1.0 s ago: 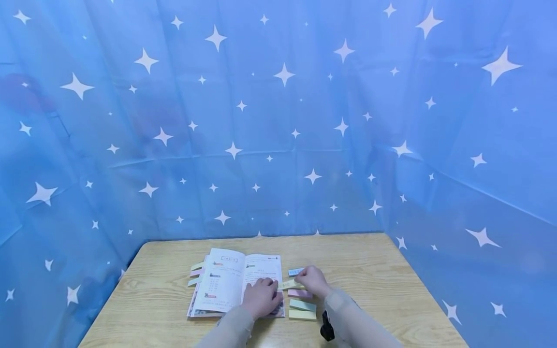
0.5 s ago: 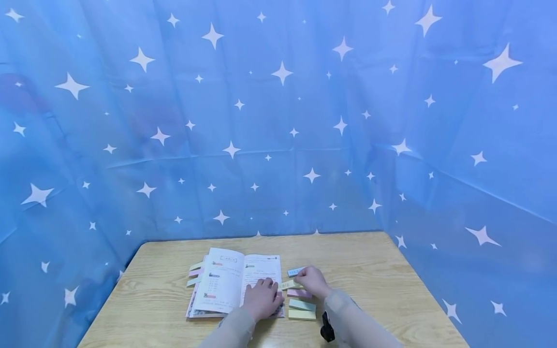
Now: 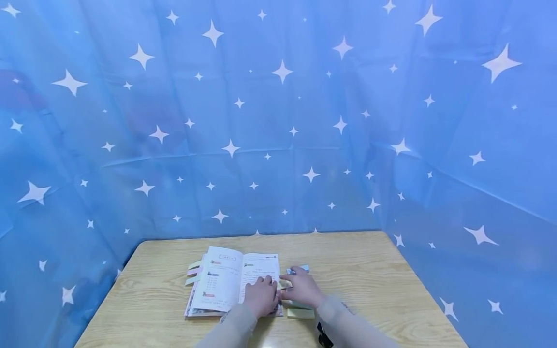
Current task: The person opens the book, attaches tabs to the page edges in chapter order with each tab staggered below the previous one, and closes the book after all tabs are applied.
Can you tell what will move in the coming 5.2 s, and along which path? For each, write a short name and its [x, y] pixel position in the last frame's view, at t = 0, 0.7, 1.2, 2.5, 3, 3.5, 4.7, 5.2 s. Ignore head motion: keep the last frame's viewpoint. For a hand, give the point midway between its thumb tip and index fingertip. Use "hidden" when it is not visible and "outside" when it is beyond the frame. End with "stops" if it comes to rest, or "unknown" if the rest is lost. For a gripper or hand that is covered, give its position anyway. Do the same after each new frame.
left hand: [284, 290] [283, 297] [285, 295] [270, 294] [278, 306] [277, 303] [279, 287] [287, 274]
right hand: [288, 286] [285, 289] [285, 289] [289, 286] [297, 289] [295, 297] [296, 283] [285, 295]

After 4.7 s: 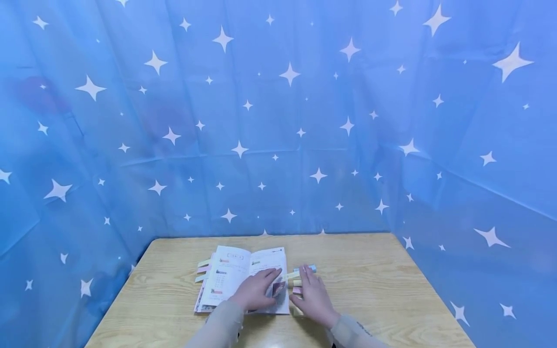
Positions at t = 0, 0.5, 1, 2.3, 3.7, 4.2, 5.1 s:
yellow sticky tab: [293, 275] hidden hidden [199, 283] stops
left hand: [285, 285] [293, 273] [286, 271] [258, 279] unknown
right hand: [302, 282] [292, 294] [277, 298] unknown

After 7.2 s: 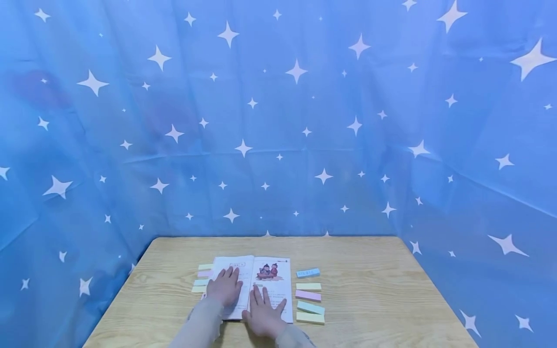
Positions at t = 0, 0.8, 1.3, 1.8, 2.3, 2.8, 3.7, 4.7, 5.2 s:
blue sticky note pad: [308, 273] [308, 273] [308, 273] [309, 273] [308, 273] [300, 271] [290, 262] stops
left hand: [246, 276] [278, 271] [294, 272] [304, 276] [304, 276] [297, 271] [287, 264] stops
right hand: [254, 303] [275, 329] [280, 330] [281, 332] [281, 331] [280, 331] [301, 280] [310, 262] [308, 260]

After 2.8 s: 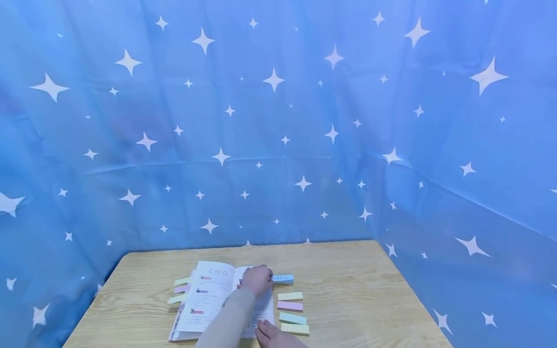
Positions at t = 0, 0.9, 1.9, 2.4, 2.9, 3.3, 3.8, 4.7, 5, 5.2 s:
blue sticky note pad: [282, 279] [271, 272] [270, 271] [269, 270] [270, 270] [270, 272] stops
left hand: [279, 281] [268, 274] [267, 272] [266, 272] [267, 272] [268, 274] [269, 273] [268, 276] stops
right hand: [262, 345] [283, 290] [291, 270] [290, 269] [288, 265] [289, 267] [290, 268] [294, 273] stops

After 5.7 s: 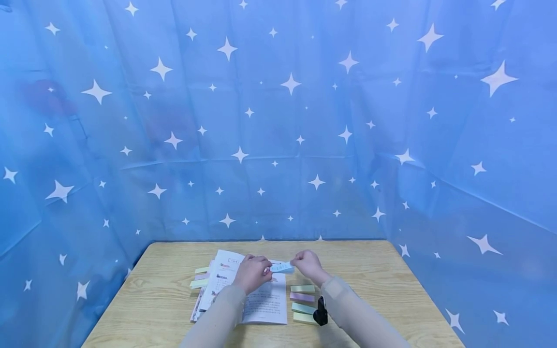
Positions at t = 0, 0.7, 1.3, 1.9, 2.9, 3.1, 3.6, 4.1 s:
blue sticky note pad: [281, 269] [279, 269] [280, 269] [273, 262] [307, 296] [311, 312] [310, 329] [310, 329]
blue sticky tab with writing: [283, 266] [281, 265] [282, 265] [287, 255] [301, 252] [302, 254] [302, 259] [302, 263]
left hand: [278, 272] [277, 270] [276, 270] [271, 266] [301, 294] [305, 310] [303, 329] [302, 329]
right hand: [304, 265] [301, 263] [301, 262] [305, 254] [320, 252] [321, 255] [323, 261] [323, 265]

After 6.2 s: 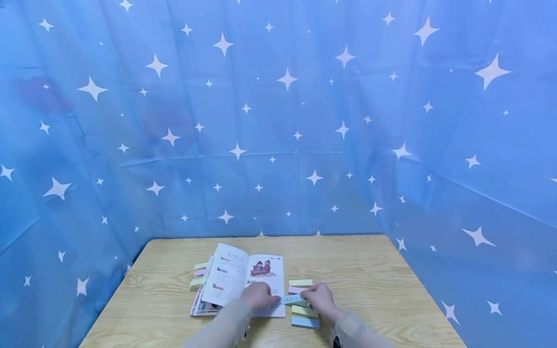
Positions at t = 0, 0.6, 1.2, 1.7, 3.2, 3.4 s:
right hand: [309, 298] [308, 298] [308, 299] [298, 293] [288, 306] [289, 309]

